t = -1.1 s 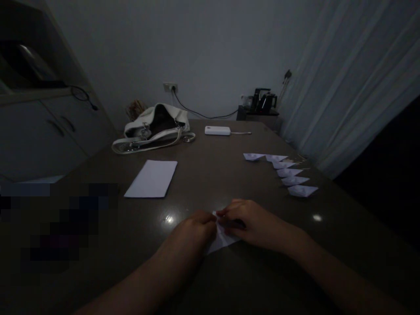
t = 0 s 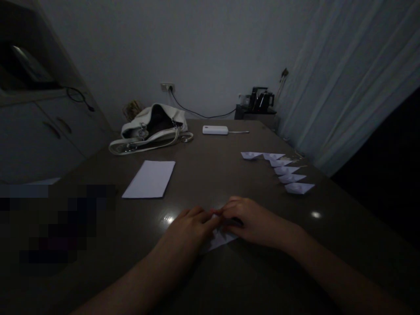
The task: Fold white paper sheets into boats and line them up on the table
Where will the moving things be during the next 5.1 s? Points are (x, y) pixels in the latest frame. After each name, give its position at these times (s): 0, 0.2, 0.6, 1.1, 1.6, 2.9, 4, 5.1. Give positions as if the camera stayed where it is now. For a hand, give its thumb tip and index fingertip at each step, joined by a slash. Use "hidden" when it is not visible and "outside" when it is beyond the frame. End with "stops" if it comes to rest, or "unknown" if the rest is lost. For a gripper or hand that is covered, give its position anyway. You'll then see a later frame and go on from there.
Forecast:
left hand: (210, 232)/(223, 223) (209, 233)/(222, 225) (209, 232)/(222, 225) (210, 234)/(220, 231) (210, 233)/(220, 232) (209, 233)/(219, 230) (209, 232)/(224, 223) (208, 231)/(228, 228)
right hand: (225, 228)/(223, 230) (226, 228)/(222, 230) (225, 227)/(221, 229) (224, 210)/(226, 209) (215, 209)/(219, 204) (219, 217)/(224, 212) (237, 222)/(242, 220) (216, 206)/(219, 208)

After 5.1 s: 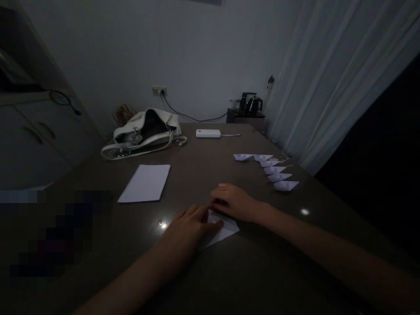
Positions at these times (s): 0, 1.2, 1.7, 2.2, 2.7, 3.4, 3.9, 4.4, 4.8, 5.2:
left hand: (206, 229)/(225, 225) (203, 248)/(213, 239) (207, 239)/(210, 245) (205, 235)/(211, 240) (211, 246)/(212, 244) (196, 240)/(208, 239) (205, 245)/(214, 242) unknown
right hand: (213, 206)/(216, 207) (231, 250)/(221, 235) (229, 245)/(221, 237) (233, 242)/(223, 234) (231, 232)/(220, 231) (234, 232)/(218, 229) (233, 232)/(217, 228) (232, 236)/(222, 232) (229, 243)/(222, 232) (225, 230)/(220, 231)

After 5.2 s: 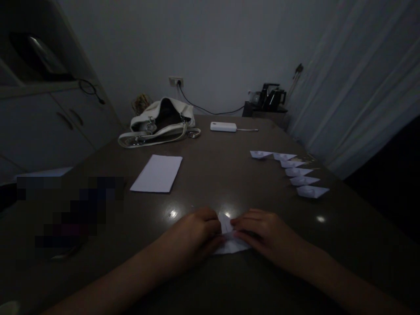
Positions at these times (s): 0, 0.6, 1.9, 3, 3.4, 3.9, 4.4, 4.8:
left hand: (224, 237)/(220, 241) (219, 231)/(216, 234) (193, 239)/(204, 249) (220, 232)/(219, 233) (219, 232)/(224, 234) (221, 238)/(234, 235) (227, 231)/(229, 233) (224, 230)/(229, 230)
right hand: (236, 234)/(230, 234) (235, 230)/(232, 230) (268, 232)/(257, 243) (229, 234)/(228, 235) (238, 230)/(236, 232) (249, 226)/(248, 227) stops

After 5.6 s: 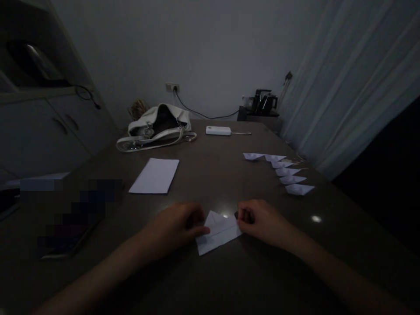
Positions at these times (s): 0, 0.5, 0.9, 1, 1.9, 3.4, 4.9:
folded white paper sheet: (219, 232) (219, 223) (222, 224) (222, 230) (220, 219) stops
left hand: (207, 231)/(202, 225) (206, 225)/(206, 226) (201, 223)/(213, 220) (203, 227)/(213, 229) (209, 220)/(211, 217) (210, 226)/(215, 227) (210, 230)/(218, 234)
right hand: (241, 223)/(241, 224) (227, 228)/(225, 218) (238, 220)/(232, 222) (240, 225)/(232, 230) (229, 221)/(227, 212) (232, 220)/(223, 227) (233, 225)/(235, 225)

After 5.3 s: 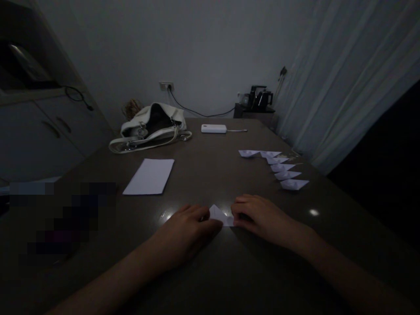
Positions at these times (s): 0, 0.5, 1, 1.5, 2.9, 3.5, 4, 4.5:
left hand: (210, 230)/(221, 229) (197, 227)/(198, 238) (188, 224)/(188, 234) (200, 220)/(203, 220) (206, 215)/(208, 200) (206, 211)/(210, 210) (208, 220)/(212, 214) (206, 210)/(205, 216)
right hand: (236, 222)/(239, 222) (236, 222)/(238, 222) (236, 222)/(239, 222) (231, 221)/(227, 214) (232, 198)/(234, 205) (224, 228)/(219, 207) (224, 215)/(221, 216) (223, 214)/(221, 218)

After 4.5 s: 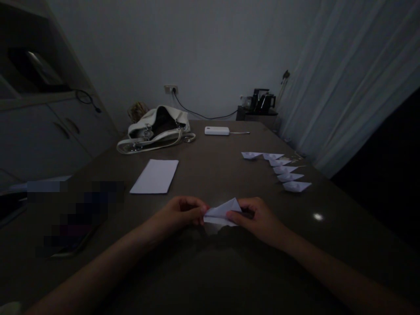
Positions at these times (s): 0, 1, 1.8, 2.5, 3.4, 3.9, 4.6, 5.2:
folded white paper sheet: (222, 212) (221, 220) (221, 220) (219, 212) (217, 202) (219, 206) (219, 208) (219, 204)
left hand: (210, 208)/(208, 215) (212, 221)/(210, 226) (214, 219)/(211, 226) (210, 212)/(209, 218) (206, 202)/(204, 207) (207, 205)/(206, 210) (207, 209)/(210, 212) (211, 215)/(209, 208)
right hand: (226, 213)/(224, 218) (224, 220)/(237, 229) (224, 220)/(233, 229) (227, 207)/(228, 216) (234, 200)/(229, 204) (231, 211)/(231, 214) (231, 209)/(231, 208) (232, 207)/(229, 205)

